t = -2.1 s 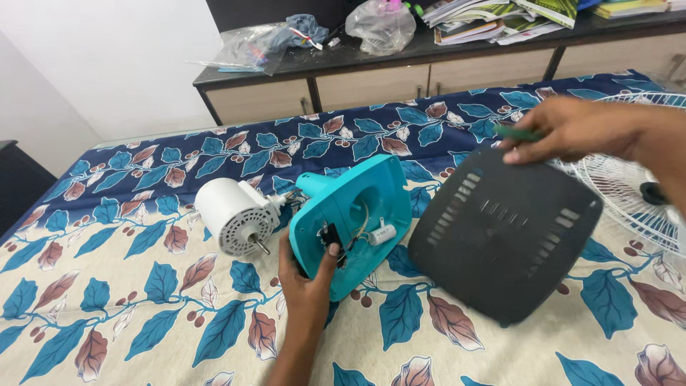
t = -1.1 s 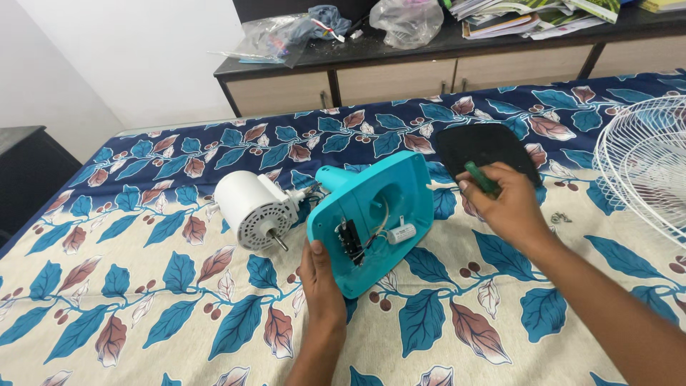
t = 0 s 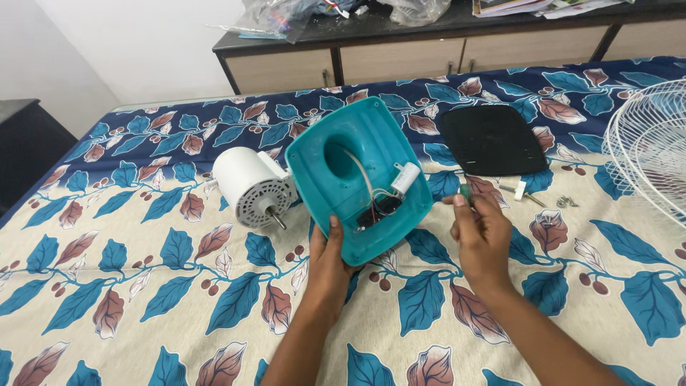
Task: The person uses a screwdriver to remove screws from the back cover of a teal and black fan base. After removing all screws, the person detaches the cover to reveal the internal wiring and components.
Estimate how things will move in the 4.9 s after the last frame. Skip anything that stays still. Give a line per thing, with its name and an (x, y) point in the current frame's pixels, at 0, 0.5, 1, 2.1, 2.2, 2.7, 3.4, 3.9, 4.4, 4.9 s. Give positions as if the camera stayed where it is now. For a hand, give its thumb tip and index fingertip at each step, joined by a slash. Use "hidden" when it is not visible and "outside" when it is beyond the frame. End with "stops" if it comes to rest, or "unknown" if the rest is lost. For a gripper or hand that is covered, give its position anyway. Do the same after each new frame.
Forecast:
teal fan base with white motor: (352, 182) (355, 175) (359, 172) (366, 169) stops
green-handled screwdriver: (464, 196) (454, 213) (403, 240) (403, 235) stops
left hand: (334, 218)/(341, 205) (358, 225)/(347, 207) (362, 224)/(344, 200) (362, 221)/(352, 202) stops
right hand: (458, 198)/(445, 204) (444, 211)/(437, 206) (400, 247)/(395, 230) (397, 238)/(389, 224) (397, 239)/(390, 223) (410, 243)/(389, 216) (398, 233)/(392, 224) (395, 245)/(394, 221) (397, 240)/(389, 223) (394, 234)/(392, 227)

